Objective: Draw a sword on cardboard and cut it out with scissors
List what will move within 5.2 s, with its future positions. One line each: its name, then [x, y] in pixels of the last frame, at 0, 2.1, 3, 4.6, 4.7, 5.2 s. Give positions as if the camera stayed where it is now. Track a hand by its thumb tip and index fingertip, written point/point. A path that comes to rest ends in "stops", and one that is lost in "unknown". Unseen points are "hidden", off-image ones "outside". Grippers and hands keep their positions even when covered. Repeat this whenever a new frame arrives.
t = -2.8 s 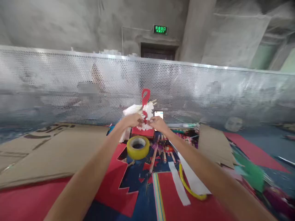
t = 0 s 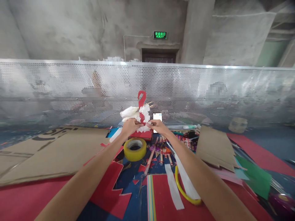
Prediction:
right hand: [146, 125]/[148, 127] [148, 118]/[148, 118] [143, 118]/[143, 122] [149, 125]/[150, 121] [150, 125]/[150, 123] [150, 125]/[150, 126]

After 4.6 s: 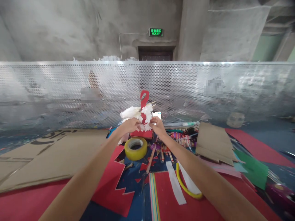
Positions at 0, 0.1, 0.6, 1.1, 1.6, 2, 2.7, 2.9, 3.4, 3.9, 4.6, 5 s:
right hand: [149, 124]/[150, 120] [149, 124]/[150, 122] [149, 124]/[149, 125] [151, 126]/[149, 124] [150, 122]/[150, 125] [150, 125]/[148, 125] [148, 123]/[148, 123] [148, 124]/[148, 123] [148, 123]/[150, 122] [148, 124]/[146, 119] [145, 119]/[147, 116] [147, 123]/[148, 121]

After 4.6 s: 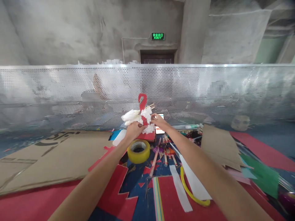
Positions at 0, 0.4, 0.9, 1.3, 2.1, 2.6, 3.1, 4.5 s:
left hand: [146, 126]/[143, 129] [146, 126]/[143, 129] [147, 125]/[143, 129] [147, 125]/[143, 129] [146, 126]/[143, 129] [146, 125]/[142, 128] [146, 124]/[144, 125] [141, 128]/[148, 123]
right hand: [147, 121]/[150, 118] [150, 125]/[151, 123] [150, 125]/[151, 126] [150, 126]/[151, 126] [148, 124]/[148, 124] [151, 125]/[151, 127] [148, 126]/[150, 124] [153, 127]/[146, 121]

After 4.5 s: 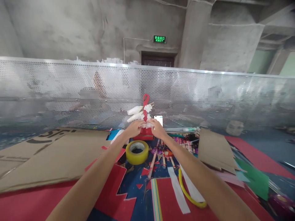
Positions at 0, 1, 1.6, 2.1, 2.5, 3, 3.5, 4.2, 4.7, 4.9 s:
white paper sheet: [192, 185] [192, 185] [198, 176] [173, 175] [158, 171] [164, 164] [177, 160] [176, 161] [178, 162] [179, 162]
right hand: [152, 128]/[146, 122] [173, 155]/[171, 154] [184, 156]/[179, 154] [176, 148]/[176, 148] [168, 170]/[170, 170] [170, 155]/[168, 155] [186, 154]/[182, 151] [180, 157]/[177, 158] [179, 156]/[177, 156] [176, 149]/[175, 149]

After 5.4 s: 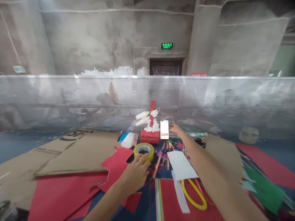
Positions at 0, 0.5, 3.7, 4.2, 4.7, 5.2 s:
smartphone: [165, 130] [168, 123] hidden hidden outside outside
left hand: [146, 172]/[150, 166] [145, 165]/[150, 163] unknown
right hand: [167, 126]/[168, 126] [169, 121]/[169, 120] [158, 141]/[158, 140] [157, 147]/[155, 146] [158, 151]/[157, 150] [157, 155]/[156, 153]

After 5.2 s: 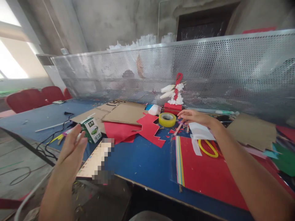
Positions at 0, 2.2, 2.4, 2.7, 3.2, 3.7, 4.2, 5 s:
smartphone: [96, 160] [96, 160] [96, 158] [98, 158] [100, 156] stops
left hand: [89, 136]/[82, 125] [93, 159]/[96, 149] [96, 163]/[93, 145] [99, 170]/[96, 145] [95, 158]/[92, 143] [94, 146]/[100, 144] unknown

